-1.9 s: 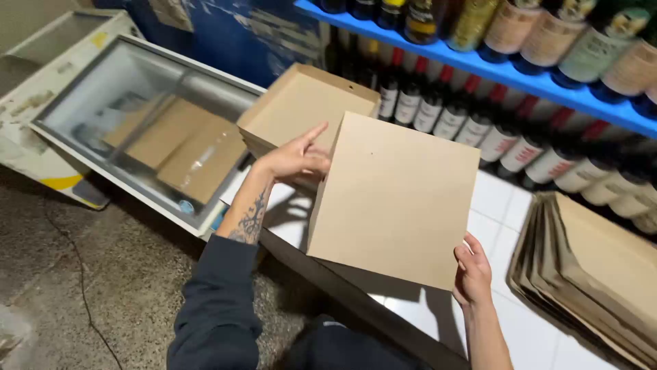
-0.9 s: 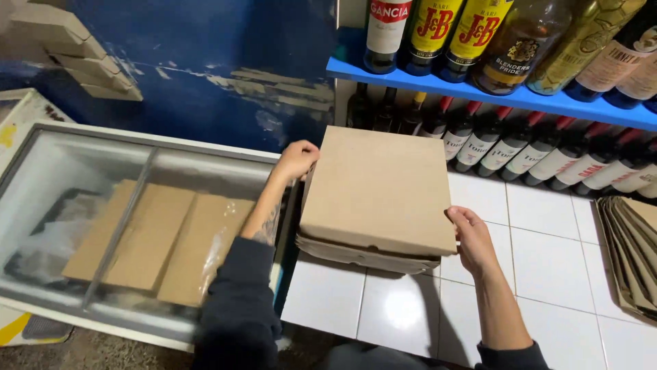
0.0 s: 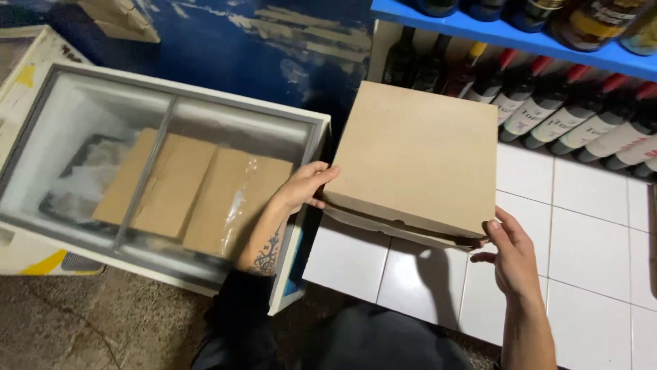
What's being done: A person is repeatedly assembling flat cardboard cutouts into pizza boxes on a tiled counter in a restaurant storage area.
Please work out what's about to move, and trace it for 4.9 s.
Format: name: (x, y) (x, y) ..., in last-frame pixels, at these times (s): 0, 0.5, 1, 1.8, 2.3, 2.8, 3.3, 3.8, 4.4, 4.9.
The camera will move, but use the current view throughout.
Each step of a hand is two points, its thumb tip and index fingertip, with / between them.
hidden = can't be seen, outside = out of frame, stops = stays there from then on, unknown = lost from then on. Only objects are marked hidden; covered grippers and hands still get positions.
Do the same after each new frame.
brown cardboard pizza box lid: (416, 157) (413, 162) (408, 161) (403, 162) (401, 160) (409, 158) (404, 156) (398, 152) stops
left hand: (339, 167)/(337, 174) (332, 182)/(328, 183) (335, 189)/(322, 176) (356, 119)/(348, 111) (354, 115)/(347, 110) (353, 107)/(352, 109) (344, 115)/(353, 114) (329, 137)/(330, 123) outside outside
right hand: (492, 222)/(490, 208) (480, 231)/(485, 218) (473, 230)/(486, 217) (464, 197)/(491, 180) (469, 230)/(476, 224) (461, 230)/(487, 205) (457, 228)/(479, 206) (529, 278)/(527, 251) outside outside

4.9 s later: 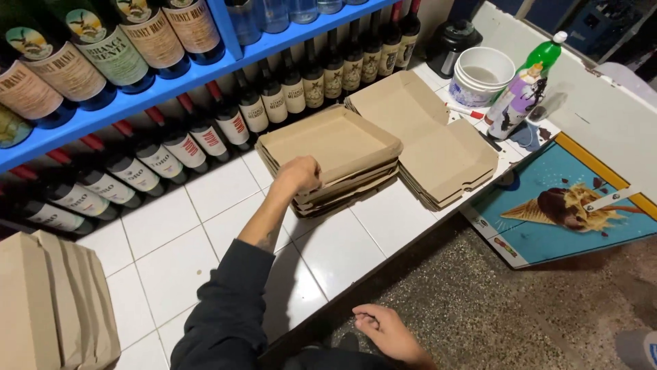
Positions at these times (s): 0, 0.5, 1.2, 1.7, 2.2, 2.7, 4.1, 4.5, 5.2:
brown cardboard pizza box tray: (331, 144) (313, 108) (220, 255) (194, 274) (177, 280) (175, 284) (205, 271) (177, 276) (174, 277)
left hand: (325, 187)/(316, 183) (295, 135)/(290, 137) (187, 358)/(187, 358) (190, 348)/(193, 348) (256, 297)/(261, 289) (251, 303)/(259, 289) (208, 336)/(213, 335) (241, 318)/(245, 303) (244, 307)/(250, 304)
right hand: (357, 323)/(351, 311) (345, 281)/(341, 276) (308, 251)/(292, 225) (278, 289)/(269, 277) (285, 282)/(285, 279) (281, 287)/(280, 285) (293, 280)/(283, 272) (262, 308)/(261, 294) (271, 298)/(271, 296)

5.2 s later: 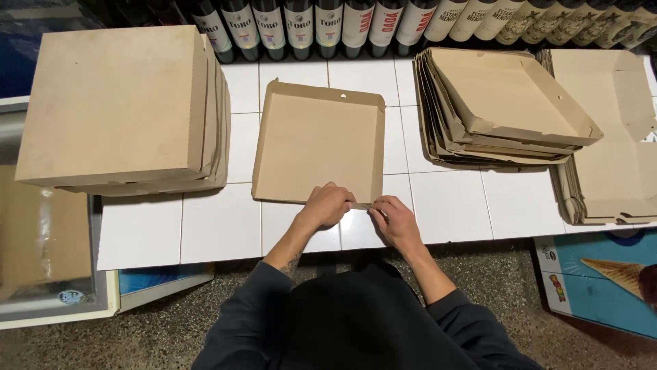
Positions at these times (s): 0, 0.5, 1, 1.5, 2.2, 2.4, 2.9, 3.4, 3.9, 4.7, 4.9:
brown cardboard pizza box tray: (320, 144) (319, 149) (331, 156) (323, 152) (326, 150) (332, 151) (331, 153) (318, 151) stops
left hand: (349, 205)/(353, 205) (351, 212)/(361, 207) (306, 222)/(310, 225) (344, 212)/(348, 205) (346, 213)/(355, 211) (335, 214)/(342, 219) (307, 196)/(312, 192) (347, 210)/(348, 207) (357, 208)/(357, 211) (356, 210)/(363, 206) (358, 212)/(366, 207)
right hand: (372, 211)/(373, 209) (368, 212)/(370, 209) (412, 192)/(400, 176) (372, 214)/(376, 212) (375, 212)/(378, 210) (382, 215)/(384, 195) (377, 211)/(382, 200) (376, 214)/(375, 212) (378, 209)/(379, 209) (375, 211)/(376, 211) (368, 213)/(369, 212)

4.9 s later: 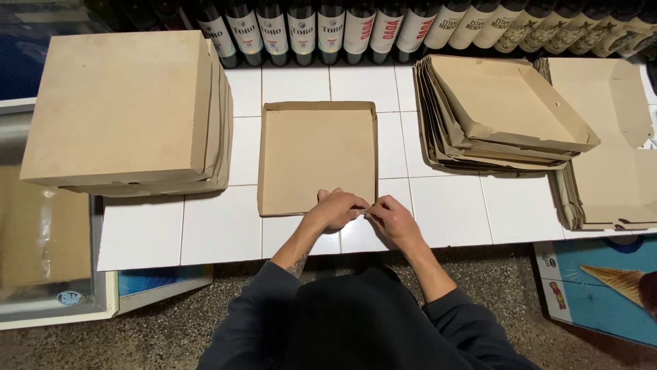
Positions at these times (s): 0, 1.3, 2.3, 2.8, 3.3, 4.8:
brown cardboard pizza box tray: (318, 158) (316, 143) (102, 106) (91, 99) stops
notched brown cardboard pizza box lid: (509, 103) (509, 103) (509, 103) (509, 103) (509, 103) (408, 101)
left hand: (358, 214)/(367, 209) (207, 194)/(205, 193) outside/(1, 157) outside (281, 181)/(284, 184) (303, 171)/(304, 173)
right hand: (369, 215)/(370, 214) (406, 194)/(386, 172) unknown

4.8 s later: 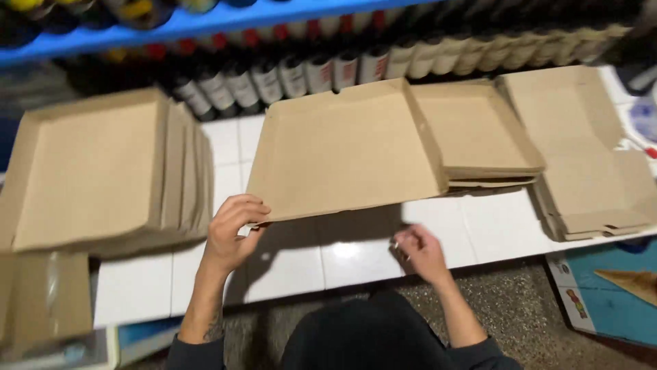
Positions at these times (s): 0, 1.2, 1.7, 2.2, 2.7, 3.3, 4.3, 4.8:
notched brown cardboard pizza box lid: (347, 151) (293, 199) (323, 193) (337, 195) (333, 195) (318, 198) (337, 192) (319, 196)
left hand: (269, 219)/(269, 222) (319, 274)/(321, 274) (296, 275)/(294, 265) (293, 257)/(292, 258) (287, 255)/(285, 255) (304, 265)/(312, 251) (297, 256)/(297, 256) (286, 261)/(288, 250)
right hand: (396, 239)/(399, 224) (341, 260)/(336, 257) (323, 259)/(323, 256) (316, 255)/(318, 253) (323, 257)/(323, 253) (320, 285)/(318, 270) (318, 255)/(317, 253) (349, 263)/(353, 259)

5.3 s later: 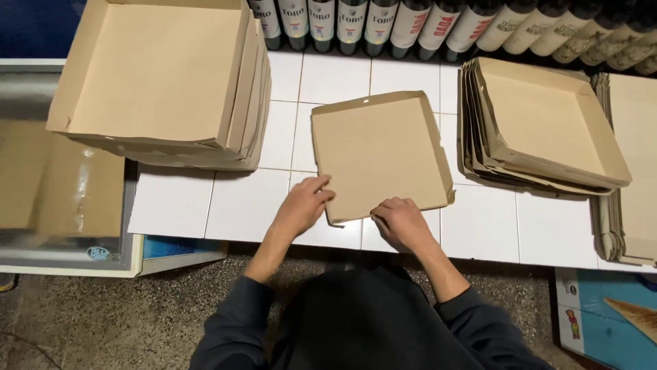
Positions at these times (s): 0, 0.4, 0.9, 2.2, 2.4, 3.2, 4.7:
notched brown cardboard pizza box lid: (382, 156) (388, 150) (395, 152) (374, 150) (392, 156) (399, 161) (401, 168)
left hand: (323, 206)/(331, 199) (332, 211)/(331, 211) (331, 204)/(330, 205) (325, 212)/(332, 200) (330, 222)/(332, 217) (331, 206)/(332, 205) (313, 192)/(308, 169)
right hand: (374, 221)/(374, 218) (374, 212)/(373, 208) (376, 212)/(374, 208) (371, 217)/(369, 213) (364, 215)/(365, 214) (365, 216)/(365, 214) (432, 208)/(447, 199)

